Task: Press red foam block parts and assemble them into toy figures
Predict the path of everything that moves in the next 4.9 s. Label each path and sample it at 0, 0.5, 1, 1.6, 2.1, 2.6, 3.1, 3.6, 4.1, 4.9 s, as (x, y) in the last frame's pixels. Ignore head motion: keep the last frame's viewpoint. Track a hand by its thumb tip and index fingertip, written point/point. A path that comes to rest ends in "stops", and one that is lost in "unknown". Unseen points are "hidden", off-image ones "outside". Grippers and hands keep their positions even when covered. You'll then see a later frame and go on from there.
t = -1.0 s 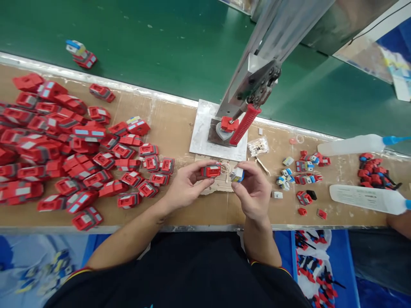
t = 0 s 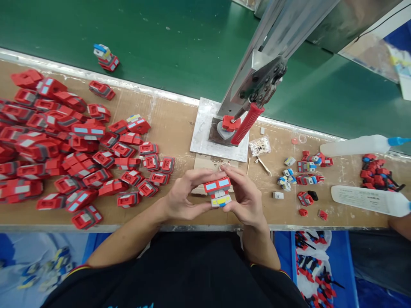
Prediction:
red toy body block: (217, 185) (216, 185) (202, 144) (209, 131) (208, 130) (224, 149) (221, 125) (220, 124) (228, 120) (231, 122)
white, blue and yellow toy head: (221, 200) (218, 199) (211, 163) (206, 138) (207, 138) (215, 157) (210, 136) (214, 132) hidden hidden
assembled red toy figure: (231, 124) (231, 124) (231, 124) (231, 124) (232, 123) (269, 152) (290, 171) (288, 107) (311, 113) (311, 113)
press lever with red handle: (247, 124) (247, 124) (246, 123) hidden outside outside outside outside outside (290, 135)
left hand: (218, 208)/(220, 174) (222, 212)/(221, 180) (200, 159)/(221, 141) (204, 143)/(221, 136) (205, 143)/(222, 134) (216, 163)/(230, 145) (219, 150)/(217, 119) (222, 137)/(216, 113) (226, 131)/(229, 114) (229, 132)/(233, 116)
right hand: (221, 213)/(222, 169) (221, 212)/(219, 177) (236, 161)/(233, 141) unknown

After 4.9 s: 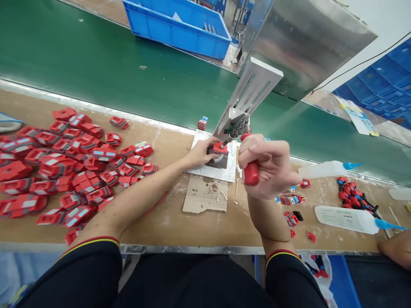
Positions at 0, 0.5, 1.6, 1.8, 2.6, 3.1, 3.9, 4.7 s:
assembled red toy figure: (143, 149) (143, 149) (143, 149) (143, 149) (173, 162) (198, 173) (215, 194) (222, 196)
press lever with red handle: (250, 159) (238, 162) (234, 147) (232, 145) (229, 151) stops
left hand: (219, 156)/(222, 144) (219, 157)/(222, 145) (216, 155)/(224, 146) (204, 152)/(211, 134) unknown
right hand: (291, 183)/(239, 151) (232, 201)/(219, 180) (203, 158)/(214, 164) (206, 173)/(210, 176) (220, 191)/(216, 194) (215, 187)/(212, 190) (212, 207)/(213, 186) (211, 211)/(219, 184)

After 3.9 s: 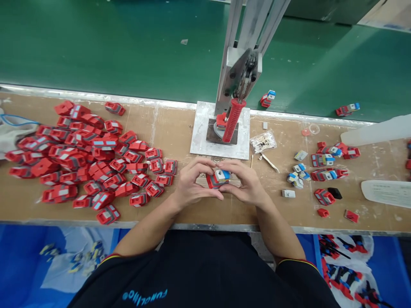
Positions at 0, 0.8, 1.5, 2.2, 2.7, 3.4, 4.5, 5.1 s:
assembled red toy figure: (218, 177) (225, 180) (266, 101) (273, 104) stops
red toy body block: (170, 167) (170, 167) (170, 167) (202, 152) (191, 158) (200, 161) (209, 168) (218, 178)
thin wooden glue swab: hidden hidden hidden hidden hidden hidden (227, 168) (229, 178)
left hand: (223, 201)/(213, 173) (221, 185)/(219, 178) (165, 168)/(170, 161) (196, 153)/(201, 138) (185, 143)/(200, 149) (209, 172)/(206, 152) (215, 176)/(213, 164) (223, 185)/(222, 171)
right hand: (218, 191)/(216, 167) (217, 195)/(222, 165) (263, 106)/(263, 95) (253, 158)/(248, 155) (253, 186)/(247, 177) (241, 172)/(239, 162) (230, 167)/(229, 171) (236, 180)/(240, 182)

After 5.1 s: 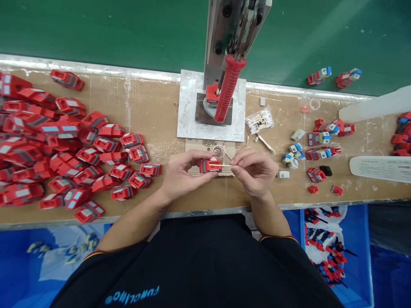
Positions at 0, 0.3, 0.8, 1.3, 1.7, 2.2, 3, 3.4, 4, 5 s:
red toy body block: (211, 165) (210, 166) (203, 159) (201, 156) (205, 159) (203, 157) (193, 147) (197, 150) (198, 158) (195, 153)
white, blue and yellow toy head: hidden hidden hidden hidden hidden hidden (311, 146) (288, 152) (231, 160) (204, 165)
thin wooden glue swab: (223, 165) (222, 164) (233, 154) (229, 156) (218, 163) (219, 162) (227, 155) (227, 155) hidden hidden
left hand: (216, 172)/(215, 157) (217, 172)/(215, 158) (211, 165)/(207, 154) (208, 162)/(207, 150) (209, 164)/(210, 155) (208, 163)/(209, 154) (200, 154)/(192, 137) (206, 156)/(197, 141) (205, 167)/(204, 147) (209, 173)/(200, 141)
right hand: (231, 167)/(236, 169) (229, 165)/(234, 168) (238, 154)/(241, 159) (232, 156)/(236, 160) (222, 164)/(228, 168) (224, 161)/(230, 166) (295, 144)/(295, 141) (276, 156)/(281, 139) (235, 176)/(229, 151) (206, 172)/(207, 156)

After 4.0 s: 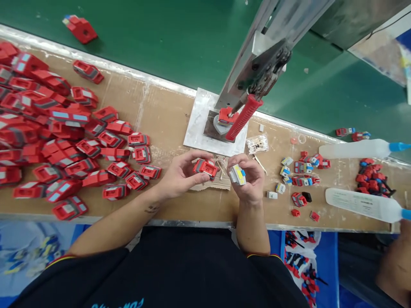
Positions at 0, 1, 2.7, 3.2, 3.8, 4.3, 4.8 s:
red toy body block: (227, 115) (227, 115) (227, 115) (250, 145) (299, 107) (307, 110) (307, 110)
red toy body block: (205, 169) (203, 164) (218, 129) (244, 164) (216, 100) (223, 110) (229, 116)
white, blue and yellow toy head: (237, 175) (211, 176) (214, 138) (225, 170) (211, 117) hidden hidden
left hand: (212, 178)/(212, 160) (214, 184)/(211, 154) (212, 144)/(222, 130) (218, 188)/(237, 161) (214, 119)/(212, 96) (220, 121)/(223, 102) (223, 125)/(230, 109)
right hand: (239, 190)/(235, 167) (210, 183)/(216, 168) unknown

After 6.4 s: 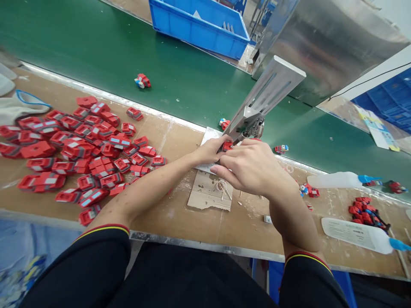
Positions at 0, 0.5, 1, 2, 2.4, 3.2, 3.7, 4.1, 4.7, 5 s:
red toy body block: hidden hidden hidden (179, 155) (210, 177) (212, 187) (210, 184) (206, 178) (210, 183) (210, 184)
press lever with red handle: (252, 157) (250, 148) (244, 145) (240, 149) stops
right hand: (209, 168)/(227, 172) (218, 167)/(235, 183) (207, 150)/(218, 163) (224, 194)/(221, 194) (225, 187)/(222, 190) (228, 185)/(230, 190) (233, 186)/(235, 191) (225, 184)/(223, 189) (227, 189)/(231, 193) (224, 188)/(228, 194)

